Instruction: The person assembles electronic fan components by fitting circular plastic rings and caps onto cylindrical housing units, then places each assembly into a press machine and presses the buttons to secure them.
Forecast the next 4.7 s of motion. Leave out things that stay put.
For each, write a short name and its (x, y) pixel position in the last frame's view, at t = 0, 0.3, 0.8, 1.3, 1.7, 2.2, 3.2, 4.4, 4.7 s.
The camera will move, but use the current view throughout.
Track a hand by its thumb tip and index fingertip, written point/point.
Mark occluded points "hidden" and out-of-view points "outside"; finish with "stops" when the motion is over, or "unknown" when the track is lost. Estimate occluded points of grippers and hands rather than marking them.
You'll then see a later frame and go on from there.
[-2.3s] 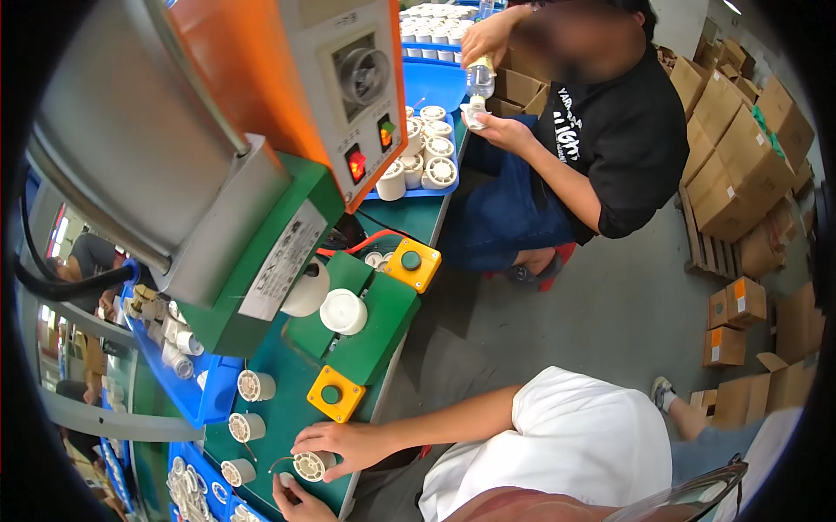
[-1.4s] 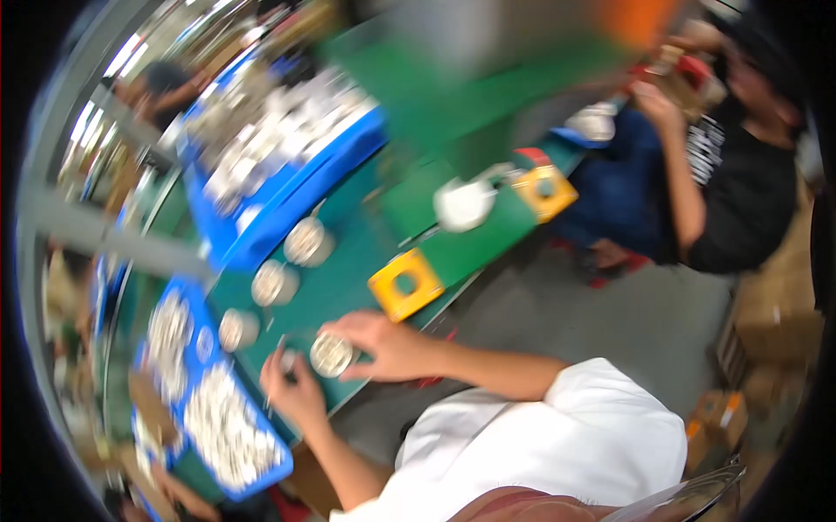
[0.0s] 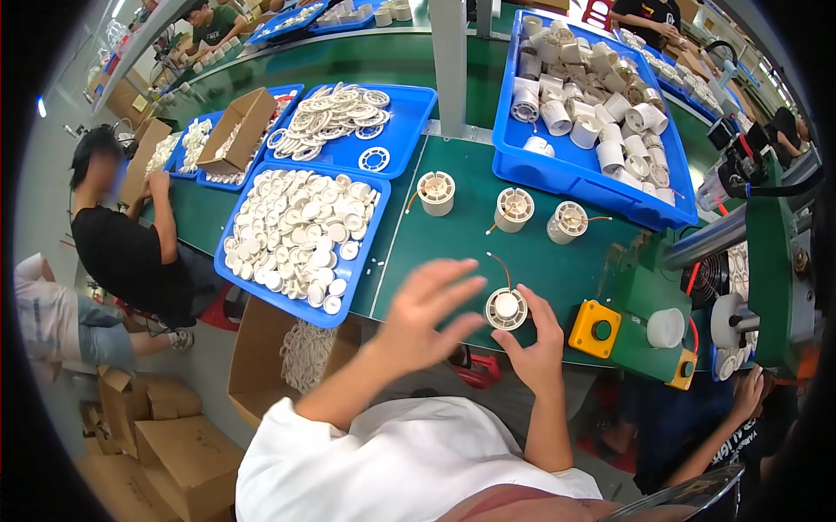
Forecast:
white cylindrical fan housing with wire: (506, 311) (505, 310) (505, 309) (505, 309) (505, 309) (512, 312) (648, 347) (666, 323) (666, 323)
small round white cap: (506, 305) (506, 305) (506, 305) (506, 305) (507, 305) (512, 309) (662, 348) hidden hidden
white spoked plastic ring: (374, 159) (374, 159) (380, 146) (503, 380) (517, 313) (512, 309) (660, 349) hidden hidden
left hand: (471, 310)/(476, 279) (360, 159)/(356, 144) (383, 153)/(386, 143) (492, 379)/(509, 374) (509, 335)/(502, 289) (516, 330)/(502, 288) (642, 361)/(667, 326) (597, 356)/(606, 345) (595, 357)/(603, 344)
right hand: (494, 332)/(520, 287) (494, 332)/(520, 287) (497, 333)/(529, 288) (498, 410)/(493, 351) (493, 329)/(530, 289) (490, 322)/(521, 285) (641, 364)/(677, 331) (676, 377)/(682, 359) (676, 377)/(682, 360)

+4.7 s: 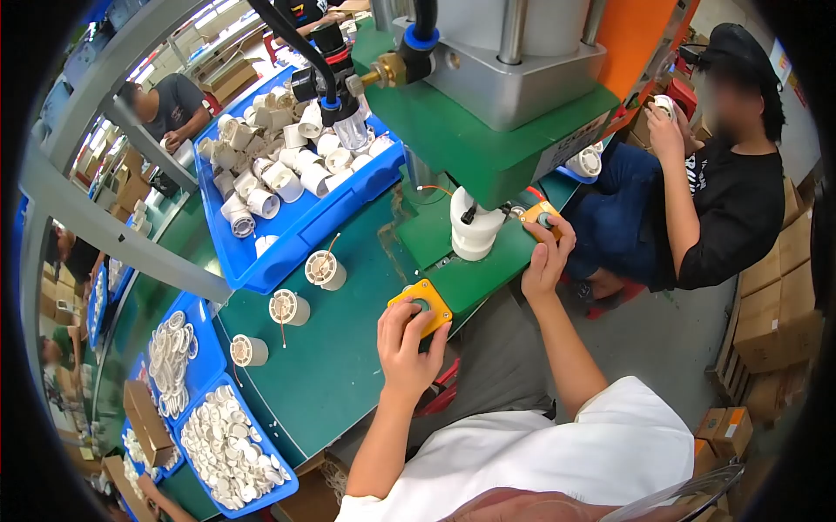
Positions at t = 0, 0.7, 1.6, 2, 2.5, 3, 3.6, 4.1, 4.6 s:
white cylindrical fan housing with wire: (325, 270) (325, 270) (325, 270) (329, 314) (336, 372) (331, 383) stops
bunch of white plastic rings: hidden hidden hidden hidden hidden (156, 374) (169, 351) (198, 354) (206, 344)
left hand: (445, 325)/(431, 317) (492, 273)/(463, 214) (361, 320)/(347, 302) (345, 305)/(337, 276) (322, 391)/(316, 389) (279, 411)/(263, 403) (261, 438)/(247, 433) (258, 444)/(246, 435) (242, 443)/(234, 439)
right hand: (539, 243)/(530, 224) (472, 241)/(496, 186) (586, 135)/(596, 120) (454, 318)/(448, 294) (336, 397)/(299, 357) (294, 400)/(266, 371) (180, 369)/(159, 349) (209, 373)/(186, 361) (194, 358)/(191, 348)

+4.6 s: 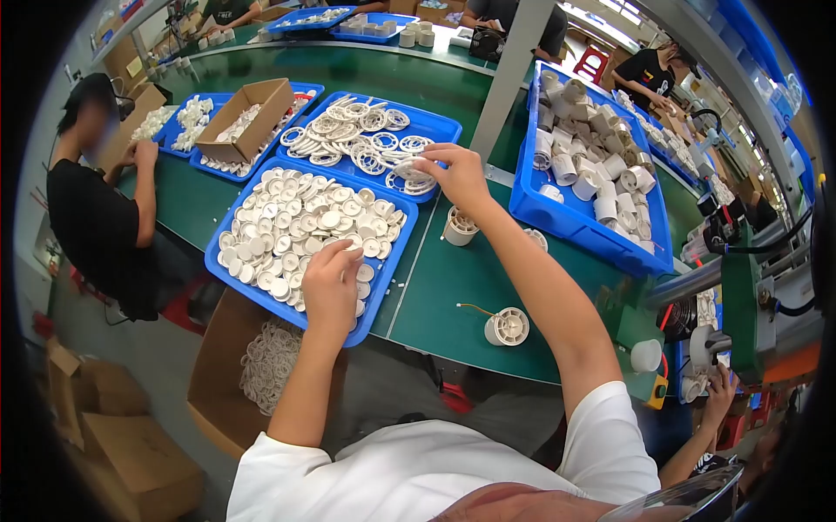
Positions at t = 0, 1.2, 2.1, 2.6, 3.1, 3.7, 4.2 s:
white cylindrical fan housing with wire: (507, 328) (508, 326) (512, 324) (512, 324) (510, 324) (527, 330) (658, 355)
small round white cap: (353, 243) (512, 325) (515, 321) (515, 321) (514, 320) (534, 328) hidden
white spoked plastic ring: (415, 170) (536, 318) (515, 320) (515, 321) (514, 320) (534, 328) (671, 356)
left hand: (359, 262)/(359, 251) (509, 338)/(519, 327) (506, 344)/(505, 297) (500, 342)/(506, 301) (500, 340)/(508, 304) (522, 344)/(528, 311) (661, 367)/(678, 338)
right hand: (418, 165)/(422, 157) (526, 339)/(539, 301) (508, 342)/(535, 286) (505, 339)/(533, 289) (508, 337)/(529, 299) (533, 352)/(553, 308) (663, 363)/(674, 344)

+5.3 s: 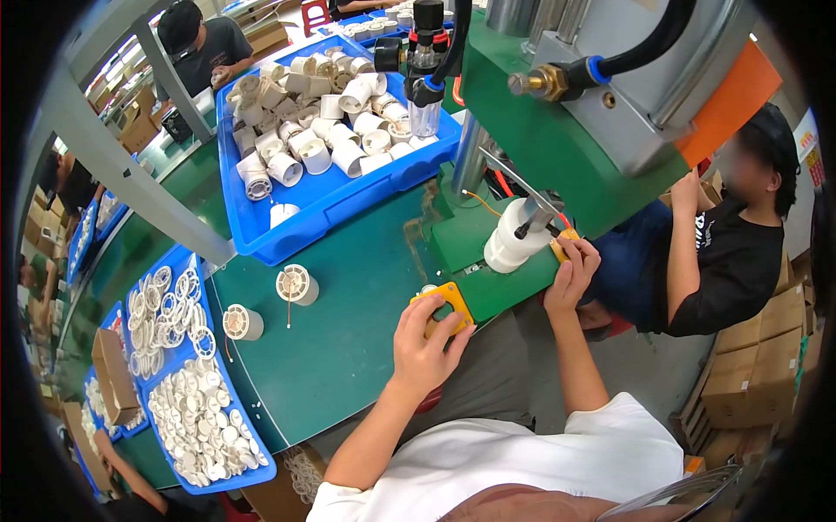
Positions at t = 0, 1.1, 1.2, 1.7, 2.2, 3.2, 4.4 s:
white cylindrical fan housing with wire: (515, 238) (603, 213) (625, 195) hidden hidden hidden hidden
white cylindrical fan housing with wire: (297, 284) (297, 284) (297, 284) (297, 284) (329, 350) (322, 373) (328, 366)
white spoked plastic ring: (204, 343) (204, 343) (204, 343) (204, 343) (204, 343) (201, 346) (351, 318)
left hand: (467, 327)/(457, 317) (420, 329)/(410, 297) (365, 330)/(350, 305) (307, 294)/(273, 269) (328, 376)/(318, 360) (241, 425)/(231, 411) (337, 377)/(325, 368)
right hand: (565, 260)/(561, 239) (589, 213)/(616, 192) (613, 184)/(633, 174) (608, 175)/(622, 166) (341, 385)/(316, 325) (213, 346)/(205, 344) (360, 338)/(350, 319)

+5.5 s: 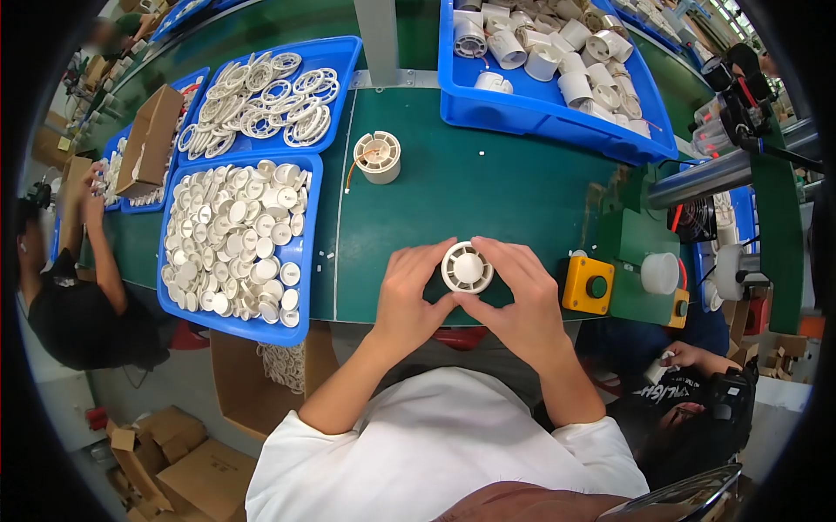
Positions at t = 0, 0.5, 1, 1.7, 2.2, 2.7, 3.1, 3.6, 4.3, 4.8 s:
white cylindrical fan housing with wire: (466, 268) (493, 277) (680, 280) (678, 274) (676, 272) (676, 272) (676, 272) (696, 297) hidden hidden
white cylindrical fan housing with wire: (378, 157) (378, 157) (378, 157) (378, 157) (378, 157) (378, 157) (378, 157) (378, 157) (378, 157) (405, 183)
small round white cap: (466, 268) (488, 270) (678, 273) (677, 267) (677, 261) (683, 271) (688, 279) (693, 288) hidden hidden
white spoked plastic ring: (466, 266) (494, 275) (681, 275) (677, 268) (676, 262) (682, 271) (687, 279) (692, 289) hidden hidden
left hand: (459, 293)/(454, 240) (471, 285)/(485, 250) (665, 283)/(697, 259) (668, 281)/(687, 253) (599, 313)/(615, 295) (595, 318)/(607, 308) (622, 314)/(640, 292) (650, 335)/(690, 300) (433, 239)/(431, 210) (424, 204)/(387, 166)
right hand: (464, 296)/(476, 242) (486, 304)/(502, 245) (668, 279)/(694, 260) (676, 279)/(694, 256) (683, 315)/(697, 313) (674, 317)/(681, 308) (676, 319)/(690, 312) (687, 304)/(718, 292) (718, 272)/(728, 279) (592, 315)/(602, 300)

